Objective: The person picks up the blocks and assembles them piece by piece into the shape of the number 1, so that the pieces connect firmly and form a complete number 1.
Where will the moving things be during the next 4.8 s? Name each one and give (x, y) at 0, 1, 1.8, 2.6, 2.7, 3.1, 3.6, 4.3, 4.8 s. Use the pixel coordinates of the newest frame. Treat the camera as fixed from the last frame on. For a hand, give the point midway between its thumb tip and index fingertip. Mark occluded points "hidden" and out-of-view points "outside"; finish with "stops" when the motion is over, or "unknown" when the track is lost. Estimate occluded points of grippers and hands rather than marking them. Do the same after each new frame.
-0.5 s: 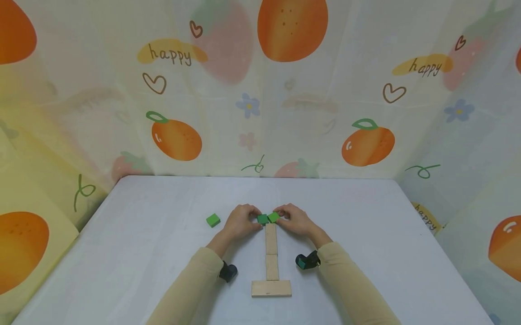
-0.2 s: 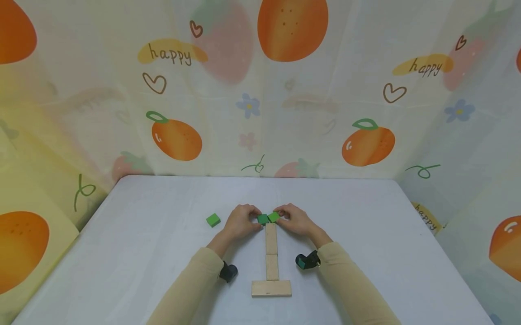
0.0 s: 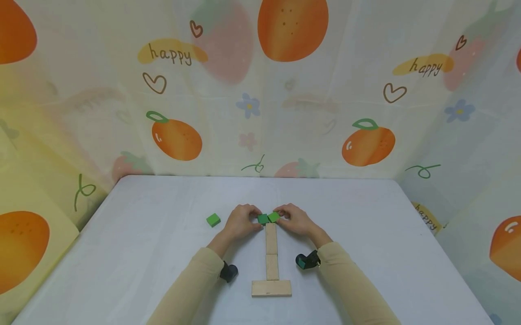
light green square block: (213, 220) (213, 220) (213, 220) (213, 220) (213, 220) (213, 220) (214, 220) (218, 216) (228, 216)
left hand: (257, 220) (257, 220) (243, 218) (212, 213) (211, 213) (207, 218) (208, 220) (212, 216) (222, 216)

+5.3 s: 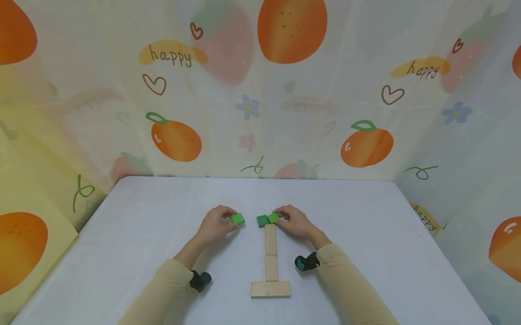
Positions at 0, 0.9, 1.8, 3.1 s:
light green square block: (238, 219) (249, 224) stops
left hand: (232, 220) (245, 225) stops

